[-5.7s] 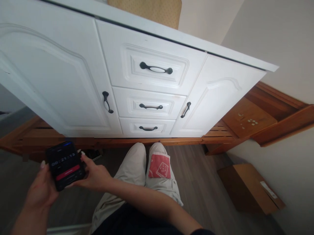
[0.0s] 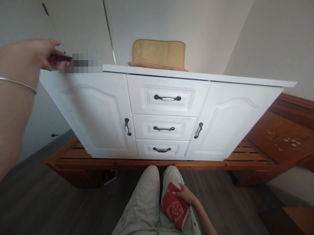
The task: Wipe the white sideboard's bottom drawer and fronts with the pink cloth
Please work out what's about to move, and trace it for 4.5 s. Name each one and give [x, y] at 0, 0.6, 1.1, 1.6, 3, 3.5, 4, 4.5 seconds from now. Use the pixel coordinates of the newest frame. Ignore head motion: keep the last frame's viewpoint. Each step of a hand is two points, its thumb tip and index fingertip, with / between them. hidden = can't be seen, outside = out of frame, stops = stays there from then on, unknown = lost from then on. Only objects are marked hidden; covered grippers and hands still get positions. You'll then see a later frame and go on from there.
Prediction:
pink patterned cloth: [175, 206] [175, 206] [178, 199] [179, 197] [180, 195] [180, 196] [180, 195] [185, 194]
white drawer with black handle: [164, 129] [164, 129] [164, 129] [164, 129] [164, 128] [164, 133] [165, 164] [165, 165]
right hand: [173, 193]/[173, 190] [174, 192]/[174, 190] [181, 188]/[177, 188] [183, 192]/[180, 193] [184, 192]/[181, 191] [184, 192]/[181, 190] [184, 191]/[180, 189] [191, 196]/[184, 193]

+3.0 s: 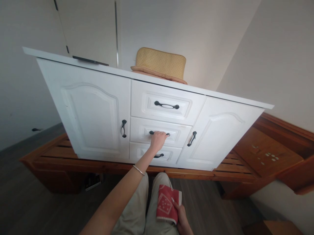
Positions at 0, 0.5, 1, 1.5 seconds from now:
white drawer with black handle: [160, 133] [159, 138] [158, 169] [158, 170]
left hand: [168, 136]/[165, 138] [168, 141]/[165, 144] [166, 176]/[167, 179] [168, 192]/[169, 175]
right hand: [173, 200]/[170, 199] [173, 200]/[170, 198] [173, 199]/[169, 197] [179, 204]/[173, 201]

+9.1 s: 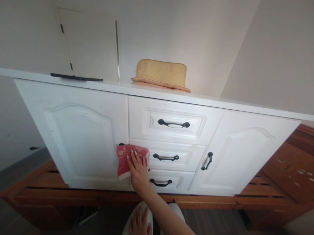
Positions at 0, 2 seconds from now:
pink patterned cloth: [132, 160] outside
left hand: [143, 226]/[146, 210] [165, 187]/[167, 185]
right hand: [135, 171]/[127, 158] outside/[183, 234]

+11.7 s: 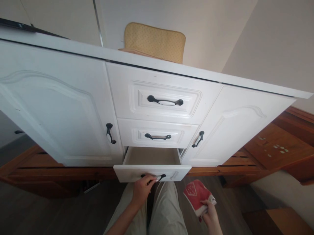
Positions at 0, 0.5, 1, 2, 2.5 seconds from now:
pink patterned cloth: [198, 197] [185, 174] [174, 154] [170, 164] [176, 145]
white drawer with black handle: [153, 174] [153, 158] stops
left hand: [155, 180]/[157, 180] [150, 169]/[150, 165] [139, 192]/[138, 185] stops

